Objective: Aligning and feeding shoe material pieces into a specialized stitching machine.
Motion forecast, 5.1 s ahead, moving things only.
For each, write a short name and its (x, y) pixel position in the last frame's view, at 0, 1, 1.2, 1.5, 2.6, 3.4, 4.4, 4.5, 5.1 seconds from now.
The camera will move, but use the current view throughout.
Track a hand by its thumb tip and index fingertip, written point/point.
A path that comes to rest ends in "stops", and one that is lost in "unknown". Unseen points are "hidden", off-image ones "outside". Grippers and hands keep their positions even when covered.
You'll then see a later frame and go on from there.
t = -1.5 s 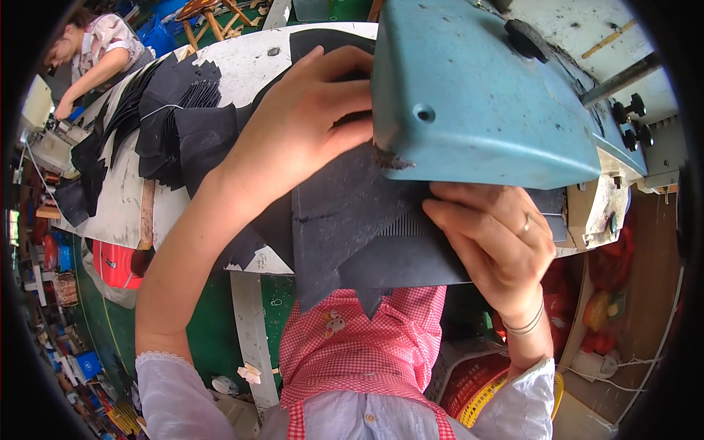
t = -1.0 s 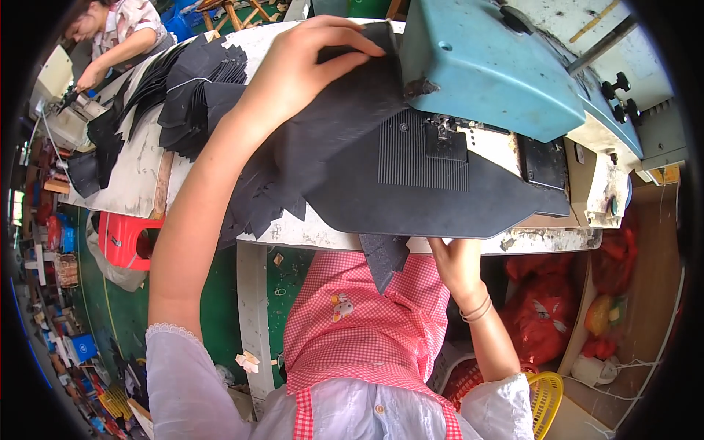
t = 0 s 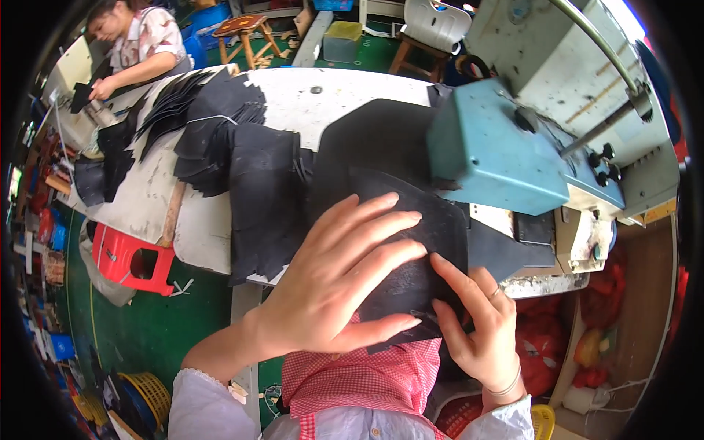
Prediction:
black shoe upper piece: (412, 264) (419, 261) (417, 253) (404, 264) (374, 199) (268, 198) stops
black shoe upper piece: hidden hidden hidden hidden hidden (392, 283) (390, 291) (391, 303) (398, 249)
left hand: (403, 317)/(410, 249) (412, 272)/(431, 214) (416, 266)/(435, 212) (414, 239)/(434, 220) (353, 134)/(365, 96) (259, 171)/(264, 148) (394, 319)/(388, 305) (386, 322)/(382, 298) (346, 335)/(309, 310)
right hand: (443, 306)/(440, 261) (455, 277)/(452, 244) (463, 310)/(454, 274) (457, 295)/(453, 264) (447, 327)/(442, 309) (422, 253)/(421, 249) (428, 282)/(428, 271) (427, 292)/(424, 281) (440, 292)/(442, 268)

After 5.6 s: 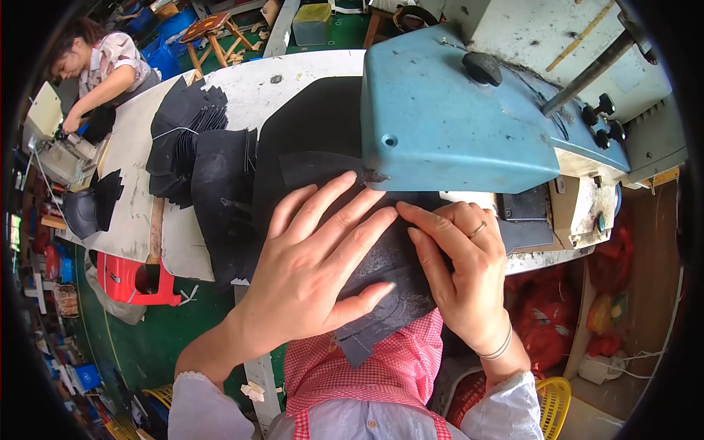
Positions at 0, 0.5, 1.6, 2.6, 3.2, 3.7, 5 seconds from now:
black shoe upper piece: (372, 258) (376, 260) (346, 219) (232, 200) (219, 199) stops
black shoe upper piece: hidden hidden hidden (387, 291) (357, 276) (366, 254) (345, 216)
left hand: (381, 288)/(386, 211) (374, 273)/(386, 195) (363, 171)/(374, 150) (211, 175)/(212, 147) (356, 293)/(366, 231) (376, 274)/(397, 204) (357, 180)/(366, 163)
right hand: (415, 236)/(408, 209) (431, 308)/(413, 275) (435, 234)/(424, 213) (420, 262)/(417, 253) (414, 266)/(407, 235) (418, 257)/(411, 231) (430, 255)/(419, 224)

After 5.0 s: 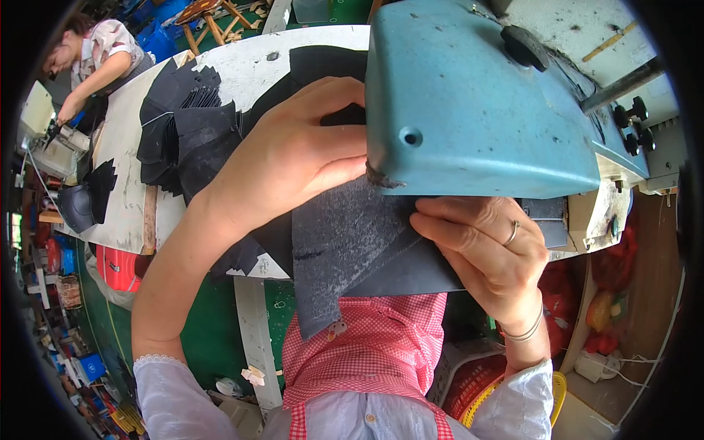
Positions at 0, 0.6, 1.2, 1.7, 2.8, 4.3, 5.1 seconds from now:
black shoe upper piece: (345, 214) (326, 162) (207, 195) (202, 193) (202, 193) (202, 193) hidden
black shoe upper piece: hidden hidden (378, 266) (331, 313) (364, 260) (344, 201) (203, 193)
left hand: (359, 168)/(370, 149) (343, 103)/(370, 58) (188, 158)/(189, 134) (328, 346)/(338, 349) (383, 258)/(404, 200) (350, 155)/(373, 112) (189, 143)/(190, 120)
right hand: (439, 254)/(429, 221) (418, 306)/(408, 298) (393, 219)/(396, 206) (391, 336)/(357, 327) (438, 301)/(418, 275) (438, 245)/(433, 226) (398, 227)/(400, 216)

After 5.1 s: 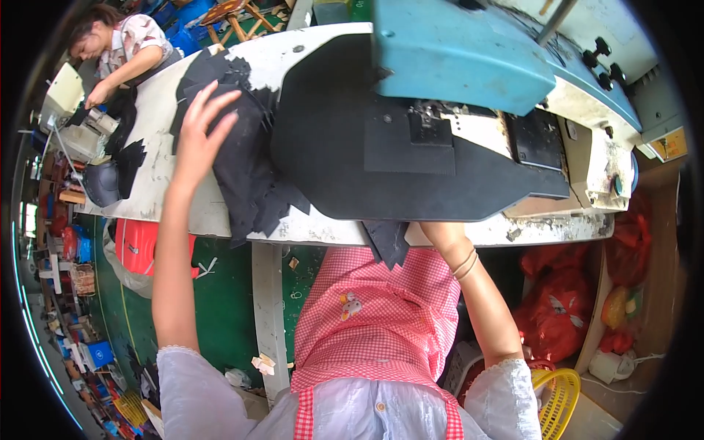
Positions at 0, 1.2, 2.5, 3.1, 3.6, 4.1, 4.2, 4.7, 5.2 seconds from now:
black shoe upper piece: (240, 154) (238, 125) (238, 125) (238, 125) (238, 125) hidden hidden hidden hidden
black shoe upper piece: (388, 240) (386, 189) (368, 162) (356, 137) (333, 114) (233, 134) stops
black shoe upper piece: hidden hidden hidden hidden (390, 240) (391, 239) (387, 240) (343, 259) (372, 186)
left hand: (231, 113)/(234, 93) (395, 212)/(400, 142) (388, 138)/(393, 120) (383, 93)/(391, 80) (341, 61)/(348, 42) (254, 160)/(261, 147) (304, 202)/(313, 195) (325, 295)/(313, 250) (399, 224)/(413, 163)
right hand: (416, 204)/(418, 195) (451, 208)/(433, 170) (448, 195)/(440, 169) (446, 219)/(440, 196) (426, 215)/(425, 204) (419, 194)/(422, 183) (422, 196)/(423, 188) (403, 316)/(371, 317) (444, 246)/(421, 198)

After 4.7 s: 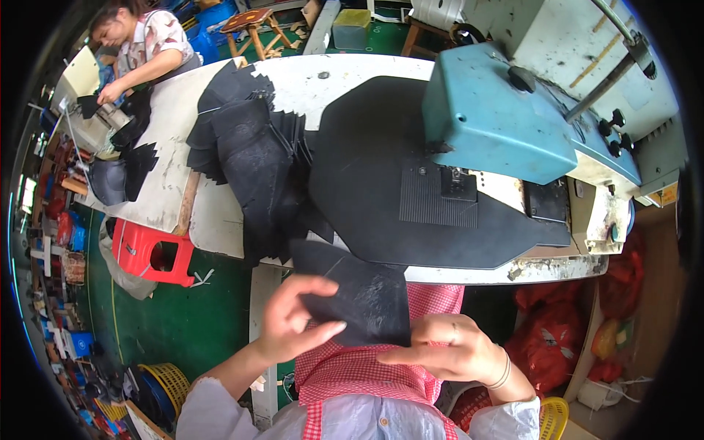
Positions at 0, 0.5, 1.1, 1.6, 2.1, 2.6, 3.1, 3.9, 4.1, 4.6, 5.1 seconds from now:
black shoe upper piece: (357, 291) (395, 226) (407, 230) (400, 226) (393, 196) (384, 175) (269, 154) (256, 160) stops
black shoe upper piece: hidden hidden hidden hidden hidden hidden (383, 275) (415, 268) (407, 284) (421, 307) (407, 222)
left hand: (339, 325)/(332, 283) (416, 264)/(434, 209) (422, 234)/(442, 186) (423, 198)/(424, 178) (420, 162)/(427, 141) (413, 124)/(418, 107) (278, 101)/(276, 92) (407, 285)/(397, 232) (379, 279)/(365, 240) (409, 362)/(410, 366) (411, 274)/(427, 213)
right hand: (412, 347)/(386, 348) (455, 285)/(440, 244) (457, 293)/(441, 247) (463, 265)/(455, 237) (461, 231)/(457, 209) (448, 314)/(443, 297) (431, 246)/(431, 238) (451, 234)/(452, 228) (428, 258)/(427, 246) (445, 359)/(423, 364) (451, 260)/(452, 224)

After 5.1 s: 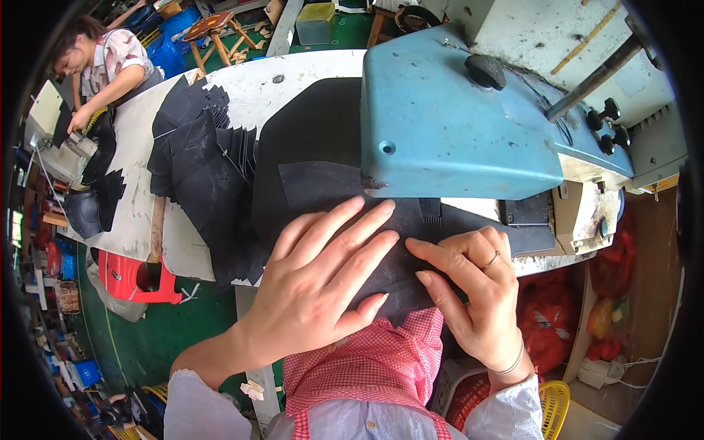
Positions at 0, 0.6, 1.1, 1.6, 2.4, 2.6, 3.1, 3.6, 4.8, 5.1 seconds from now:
black shoe upper piece: (363, 247) (371, 256) (364, 262) (349, 226) (326, 167) (208, 167) (205, 182) stops
black shoe upper piece: hidden hidden hidden (397, 307) (395, 296) (390, 286) (380, 294) (376, 253) (364, 273) (356, 246)
left hand: (376, 297)/(387, 232) (383, 283)/(389, 209) (374, 226)/(386, 203) (363, 189)/(369, 160) (339, 108)/(344, 85) (203, 126)/(205, 104) (278, 275)/(267, 246) (365, 336)/(372, 274) (374, 243)/(395, 208) (374, 214)/(375, 194)
right hand: (419, 280)/(417, 244) (428, 299)/(421, 254) (433, 294)/(422, 267) (432, 258)/(422, 233) (426, 282)/(423, 270) (417, 248)/(417, 240) (411, 268)/(406, 262) (431, 295)/(422, 274) (435, 303)/(423, 278) (434, 280)/(423, 252)

